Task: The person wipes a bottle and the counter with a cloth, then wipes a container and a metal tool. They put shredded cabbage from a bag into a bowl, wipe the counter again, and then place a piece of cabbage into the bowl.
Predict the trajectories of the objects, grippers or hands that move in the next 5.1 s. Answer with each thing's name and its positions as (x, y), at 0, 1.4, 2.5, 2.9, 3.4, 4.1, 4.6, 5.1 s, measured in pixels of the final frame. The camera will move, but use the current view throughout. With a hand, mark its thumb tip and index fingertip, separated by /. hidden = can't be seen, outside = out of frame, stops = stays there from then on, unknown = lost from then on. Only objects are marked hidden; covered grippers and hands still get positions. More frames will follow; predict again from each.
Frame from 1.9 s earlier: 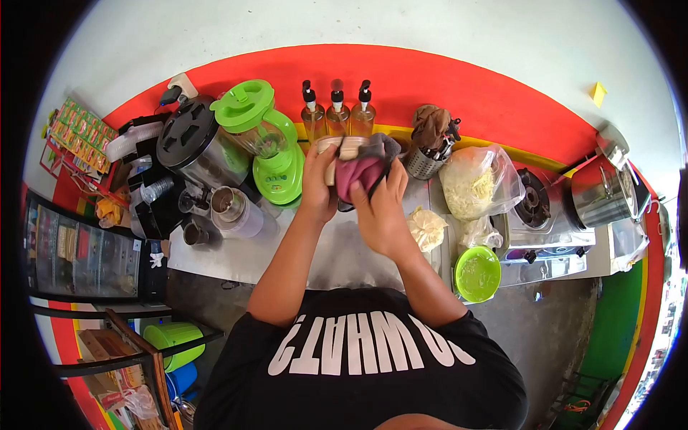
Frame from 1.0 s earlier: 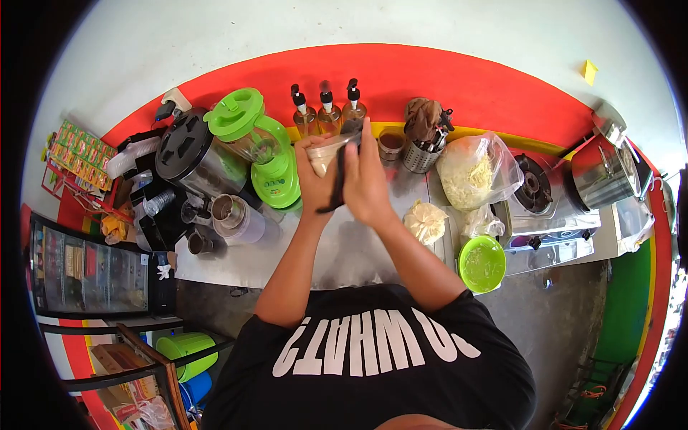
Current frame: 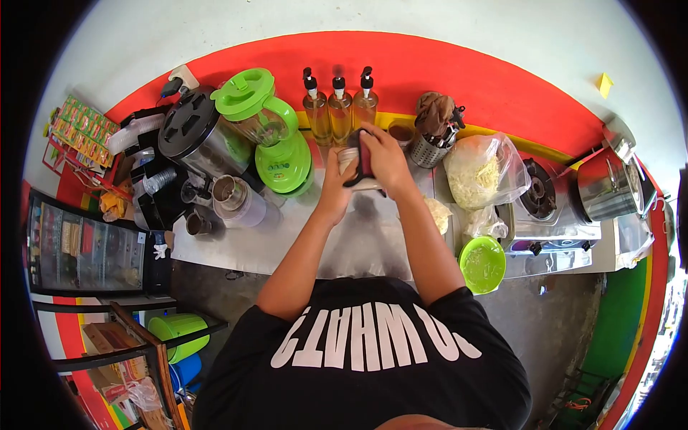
dark gray and pink cloth: (363, 161) (365, 210) (344, 202) (353, 183) (364, 222) (362, 217) (357, 216) (407, 173)
clear jar of white powder: (350, 164) (362, 167) (348, 203) (350, 203) (329, 180) (329, 179) (335, 177) (317, 174)
clear jar of brown powder: (401, 135) (401, 135) (401, 135) (401, 135) (401, 135) (387, 143) (361, 173) (361, 176)
left hand: (353, 156)/(353, 146) (370, 187)/(360, 143) (353, 215)/(325, 174) (353, 215)/(344, 173) (332, 197)/(317, 159) (334, 198)/(319, 160) (343, 191)/(337, 153) (363, 193)/(364, 166)
right hand: (363, 134)/(363, 125) (382, 171)/(365, 174) (326, 195)/(335, 195) (354, 174)/(347, 179) (367, 207)/(364, 199) (377, 153)/(387, 128) (363, 203)/(374, 173) (410, 181)/(420, 173)

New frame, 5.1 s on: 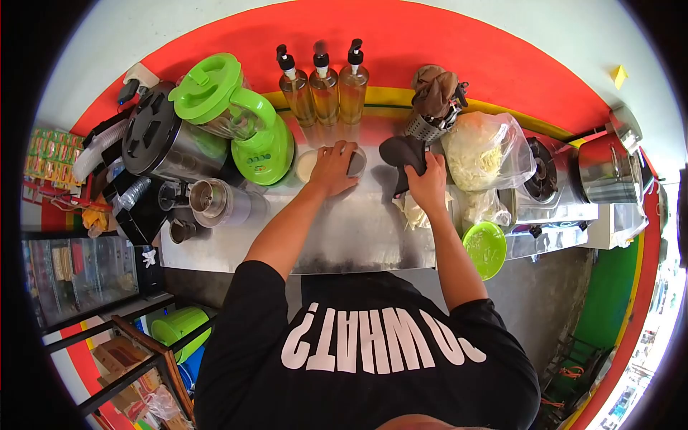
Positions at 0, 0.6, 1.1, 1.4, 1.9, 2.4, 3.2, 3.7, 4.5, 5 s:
dark gray and pink cloth: (404, 157) (381, 131) (379, 134) (385, 114) (378, 163) (378, 144) (383, 185) stops
clear jar of brown powder: (353, 162) (346, 174) (346, 175) (346, 175) (346, 174) (346, 176) hidden hidden hidden (342, 177)
perforated metal utensil holder with utensils and brown rag: (433, 110) (433, 110) (433, 110) (433, 110) (433, 110) (433, 110) (433, 111) (423, 110) (393, 157) (305, 223)
left hand: (356, 180)/(355, 150) (347, 191)/(356, 158) (348, 191)/(356, 159) (347, 191)/(356, 158) (348, 192)/(355, 159) (347, 193)/(356, 159) (419, 118)/(416, 93) (405, 97)/(409, 103) (376, 157)/(385, 147) (293, 230)/(295, 211)
right hand: (409, 168)/(419, 159) (365, 138)/(375, 122) (366, 144)/(370, 128) (373, 119)/(382, 107) (367, 178)/(368, 158) (365, 157)/(370, 138) (426, 133)/(455, 120) (417, 132)/(444, 124) (382, 200)/(416, 169) (311, 255)/(335, 220)

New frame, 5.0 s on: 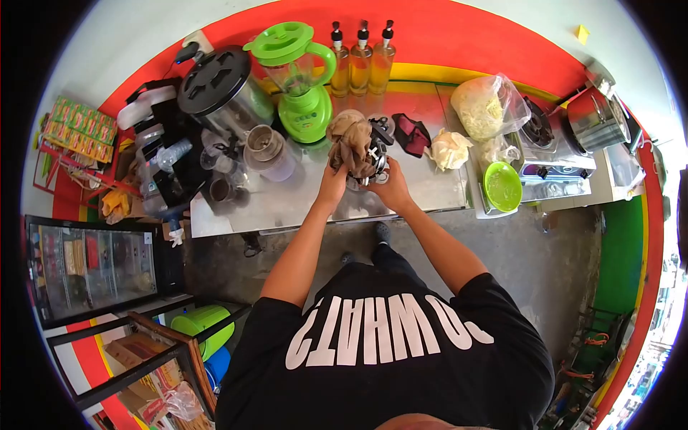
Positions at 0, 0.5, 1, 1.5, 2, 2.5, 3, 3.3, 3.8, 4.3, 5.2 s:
dark gray and pink cloth: (411, 134) (411, 134) (408, 129) (412, 127) (406, 128) (405, 130) (433, 103) (435, 104) (450, 98) (424, 91) (432, 130)
clear jar of brown powder: (378, 125) (378, 125) (378, 125) (378, 125) (379, 126) (391, 134) (423, 103) (421, 102) (446, 102) (437, 109) (401, 89)
perforated metal utensil holder with utensils and brown rag: (359, 153) (337, 163) stops
left hand: (350, 158)/(347, 148) (325, 168)/(327, 159) (325, 197)/(321, 192) (418, 151)/(405, 140) (398, 139)/(387, 108) (416, 146)/(397, 120) (443, 107)/(421, 80) (442, 108)/(423, 82) (467, 116)/(444, 79) (457, 122)/(439, 89) (421, 91)/(388, 75)
right hand: (363, 186)/(381, 155) (345, 193)/(363, 160) (403, 150)/(403, 127) (425, 124)/(414, 116) (420, 118)/(413, 116) (411, 121)/(404, 115) (437, 91)/(424, 89) (445, 93)/(434, 90) (454, 86)/(443, 89) (426, 85)/(415, 75) (434, 112)/(418, 114)

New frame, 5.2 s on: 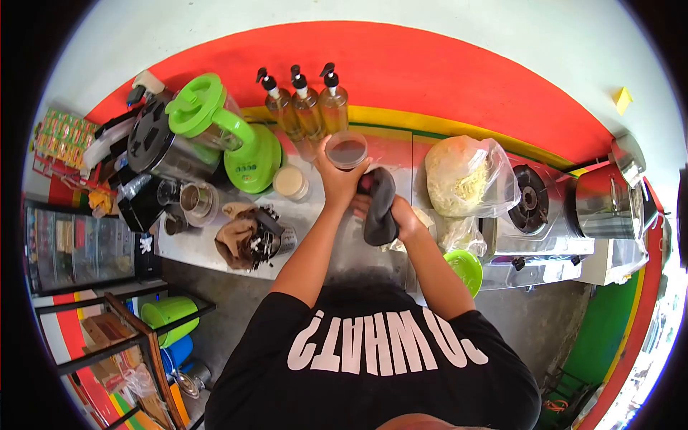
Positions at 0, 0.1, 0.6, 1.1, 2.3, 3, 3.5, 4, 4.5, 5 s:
dark gray and pink cloth: (378, 205) (383, 208) (404, 230) (397, 233) (362, 187) (394, 185) (404, 186) (429, 203) (383, 175) (357, 198)
clear jar of white powder: (290, 183) (290, 183) (290, 183) (290, 183) (346, 182) (368, 176) (374, 138) (372, 116) stops
clear jar of brown powder: (346, 152) (349, 148) (366, 141) stops
left hand: (367, 159)/(327, 136) (368, 157)/(333, 135) (376, 151)/(354, 123) (365, 144)/(349, 128) (359, 189)/(343, 162) (381, 206)/(376, 166) (388, 160)/(377, 124) (385, 131)/(381, 107) (383, 144)/(379, 129) (330, 187)/(333, 175)
right hand: (380, 187)/(361, 186) (387, 193)/(368, 193) (411, 216)/(391, 214) (400, 224)/(387, 218) (367, 159)/(358, 156) (376, 179)/(372, 173) (403, 177)/(411, 162) (436, 193)/(435, 187) (376, 192)/(388, 169) (375, 201)/(370, 185)

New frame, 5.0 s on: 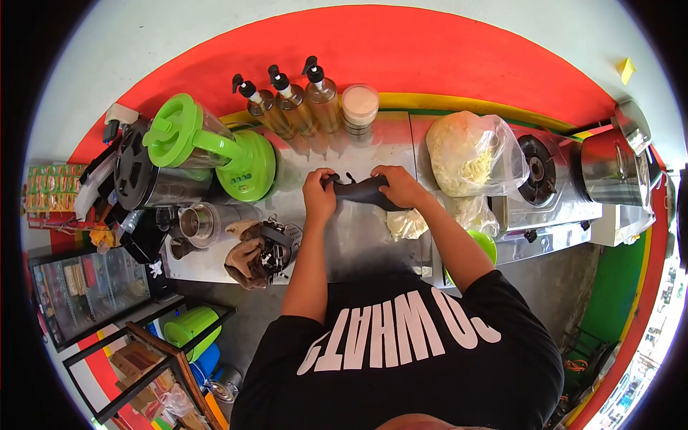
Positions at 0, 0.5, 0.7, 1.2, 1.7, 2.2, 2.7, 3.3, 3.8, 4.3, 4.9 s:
dark gray and pink cloth: (361, 191) (359, 189) (347, 177) (347, 222) (337, 209) (291, 266) (300, 248) (317, 213) (320, 243) (318, 225) (312, 253)
perforated metal utensil holder with utensils and brown rag: (264, 252) (264, 252) (264, 252) (264, 255) (252, 250) (259, 256) (266, 227) (270, 224) (283, 223) (282, 232) (281, 239)
left hand: (331, 184)/(333, 171) (335, 217)/(331, 193) (333, 238)/(325, 218) (290, 264)/(254, 261) (284, 262)/(263, 238) (283, 265)/(271, 240) (292, 242)/(281, 225) (288, 242)/(281, 218) (285, 242)/(285, 220) (296, 238)/(293, 237) (297, 246)/(292, 231)
right hand: (381, 193)/(373, 176) (340, 214)/(331, 187) (321, 196)/(319, 170) (330, 243)/(322, 224) (307, 217)/(308, 199) (312, 238)/(301, 223) (298, 251)/(300, 234) (309, 225)/(316, 212) (313, 197)/(305, 190) (319, 230)/(323, 213) (337, 226)/(307, 220)

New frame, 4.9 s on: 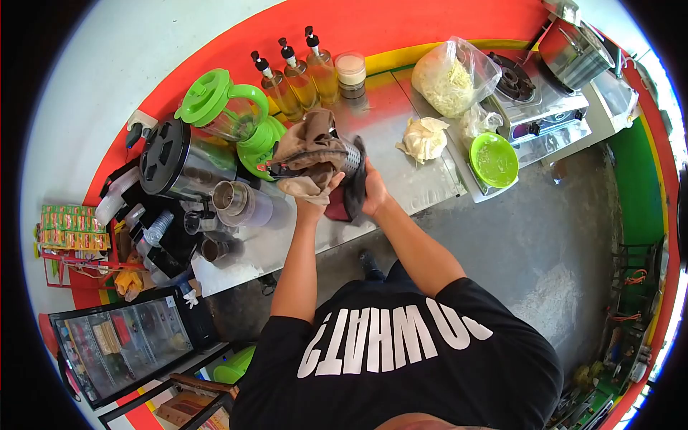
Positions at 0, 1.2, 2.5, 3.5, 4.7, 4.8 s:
dark gray and pink cloth: (350, 191) (327, 182) (357, 119) (381, 81) (396, 76) (396, 75)
perforated metal utensil holder with utensils and brown rag: (319, 159) (274, 229) (309, 168) (345, 134) (355, 133) (357, 130)
left hand: (335, 177)/(327, 165) (278, 246)/(274, 225) (323, 183)/(308, 168) (341, 148)/(347, 137) (334, 144)/(353, 134) (343, 140)/(353, 134)
right hand: (365, 156)/(337, 159) (309, 199)/(302, 187) (355, 138)/(347, 124) (380, 89)/(376, 78) (387, 93)/(391, 81) (393, 96)/(393, 88)

